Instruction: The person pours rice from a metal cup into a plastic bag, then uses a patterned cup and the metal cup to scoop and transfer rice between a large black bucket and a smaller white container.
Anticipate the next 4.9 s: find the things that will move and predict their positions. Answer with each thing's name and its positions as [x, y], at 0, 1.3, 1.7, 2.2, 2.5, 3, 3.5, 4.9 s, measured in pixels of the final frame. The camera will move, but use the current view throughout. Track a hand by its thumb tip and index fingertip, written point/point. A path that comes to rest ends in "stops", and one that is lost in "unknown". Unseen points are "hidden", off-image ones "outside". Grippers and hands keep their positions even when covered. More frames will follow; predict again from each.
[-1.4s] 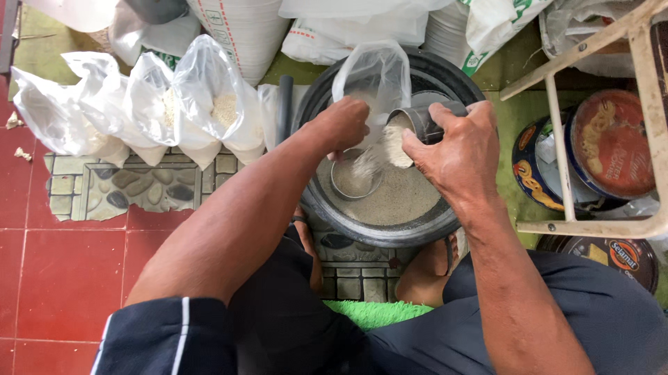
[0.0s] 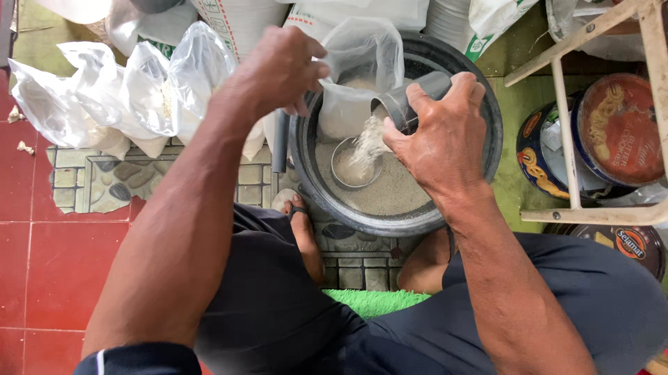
gray metal measuring cup: [412, 102] [416, 95] [410, 97] [412, 94] [404, 90] [407, 87] [400, 91] [394, 92]
left hand: [328, 86]/[327, 70] [275, 66]/[265, 86] [274, 60]/[267, 83] [273, 57]/[266, 75] [270, 51]/[263, 73] [258, 60]/[255, 81] [265, 91]/[253, 117] [266, 92]/[246, 120]
right hand: [384, 122]/[411, 95] [388, 119]/[417, 88] [382, 122]/[410, 89] [381, 117]/[411, 82] [375, 116]/[403, 77] [377, 115]/[406, 83] [372, 130]/[400, 87] [371, 129]/[394, 83]

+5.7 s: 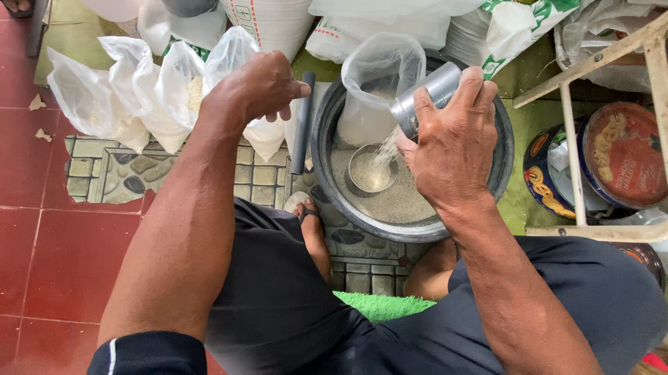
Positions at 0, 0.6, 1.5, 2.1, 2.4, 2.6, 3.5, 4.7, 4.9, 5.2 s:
gray metal measuring cup: [426, 99] [414, 99] [427, 97] [402, 168] [366, 194] [368, 195] [356, 173] [398, 206] [407, 208] [409, 200]
green and white patterned mug: hidden hidden hidden [456, 117] [438, 125] [437, 127] [431, 130] [448, 153] [453, 138] [457, 131]
left hand: [303, 94]/[284, 120] [306, 91]/[285, 119] [322, 107]/[294, 125] [389, 167]/[379, 177] [342, 194]/[333, 203] [347, 191]/[336, 204] [331, 184]/[335, 195] [381, 213]/[373, 220] [392, 213]/[384, 219] [396, 202]/[396, 211]
right hand: [399, 137]/[428, 96] [392, 139]/[419, 90] [406, 130]/[439, 77] [412, 168]/[420, 147] [457, 150]/[464, 150] [447, 144]/[451, 150] [429, 157]/[432, 163] [473, 155]/[484, 165] [480, 145]/[488, 156] [480, 140]/[492, 150]

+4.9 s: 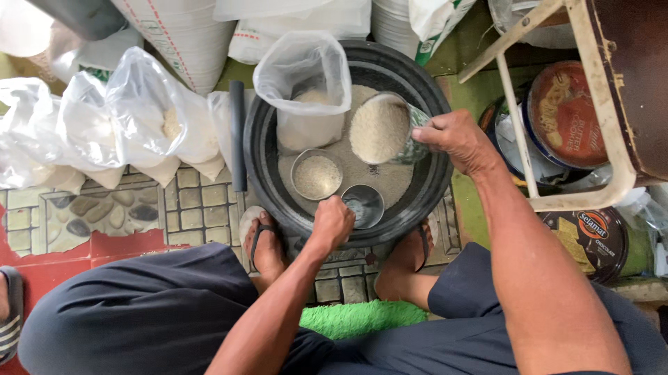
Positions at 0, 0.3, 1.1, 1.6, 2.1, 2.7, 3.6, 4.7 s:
gray metal measuring cup: [361, 207] [364, 198] [370, 186] [368, 191] stops
green and white patterned mug: [388, 131] [387, 125] [435, 152] [439, 143] [442, 135] stops
left hand: [348, 215]/[342, 222] [353, 202]/[355, 210] [357, 195]/[350, 209] [314, 196]/[306, 204] [205, 170]/[192, 187] [221, 184]/[200, 202] [236, 185]/[214, 200] [235, 181]/[210, 200]
right hand: [415, 135]/[426, 145] [412, 131]/[425, 140] [451, 159]/[470, 165] [452, 150]/[475, 162] [451, 143]/[490, 152] [452, 148]/[494, 153] [448, 151]/[495, 149] [443, 153]/[489, 149]

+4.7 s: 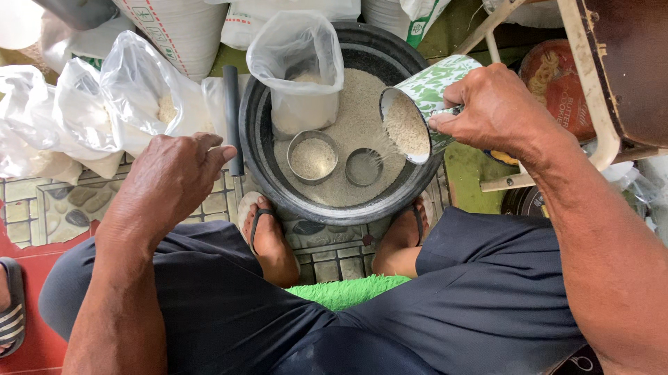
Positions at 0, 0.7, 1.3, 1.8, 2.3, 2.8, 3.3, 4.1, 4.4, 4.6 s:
right hand: [433, 122]/[477, 115] [429, 127]/[468, 125] [426, 127]/[466, 128] [430, 128]/[465, 127] [432, 129]/[458, 126] [424, 130]/[448, 124] [425, 128]/[461, 130] [424, 131]/[448, 125] [417, 136]/[447, 132] [417, 137]/[447, 132]

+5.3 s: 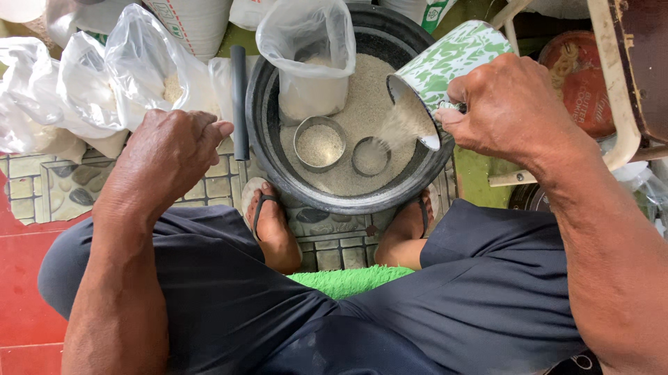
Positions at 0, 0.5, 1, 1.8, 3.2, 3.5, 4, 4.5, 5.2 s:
left hand: [226, 128]/[211, 154] [223, 132]/[210, 153] [226, 128]/[210, 154] [227, 127]/[210, 156] [221, 125]/[212, 157] [207, 145]/[213, 133] [210, 129]/[209, 146] [200, 109]/[199, 152] [199, 117]/[195, 164]
right hand: [439, 117]/[464, 112] [442, 118]/[465, 108] [437, 122]/[467, 117] [431, 127]/[462, 122] [440, 117]/[461, 110] [438, 115]/[466, 116] [441, 118]/[463, 109] [438, 124]/[462, 119] [441, 134]/[467, 130]

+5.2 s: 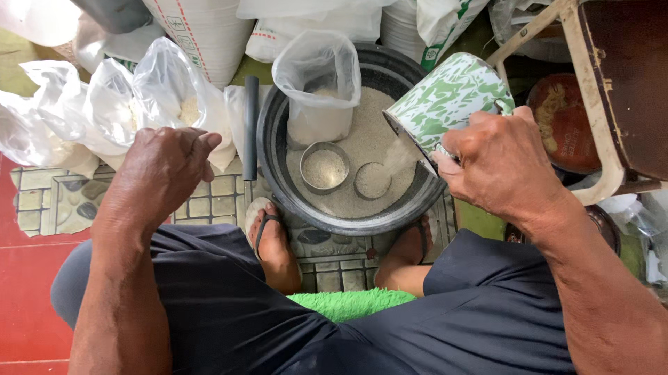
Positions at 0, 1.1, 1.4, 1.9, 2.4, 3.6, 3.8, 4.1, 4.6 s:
green and white patterned mug: [447, 108] [453, 109] [445, 108] [443, 109] [434, 114] [433, 106] [435, 109] [435, 110] [442, 114]
left hand: [219, 138]/[211, 181] [214, 138]/[205, 178] [214, 136]/[206, 176] [212, 139]/[208, 172] [210, 136]/[210, 170] [208, 132]/[205, 175] [209, 132]/[207, 173] [213, 134]/[208, 173] [206, 123]/[207, 162]
right hand: [437, 161]/[461, 158] [441, 161]/[469, 160] [435, 157]/[463, 166] [433, 163]/[453, 161] [431, 162]/[447, 175] [430, 161]/[442, 166] stops

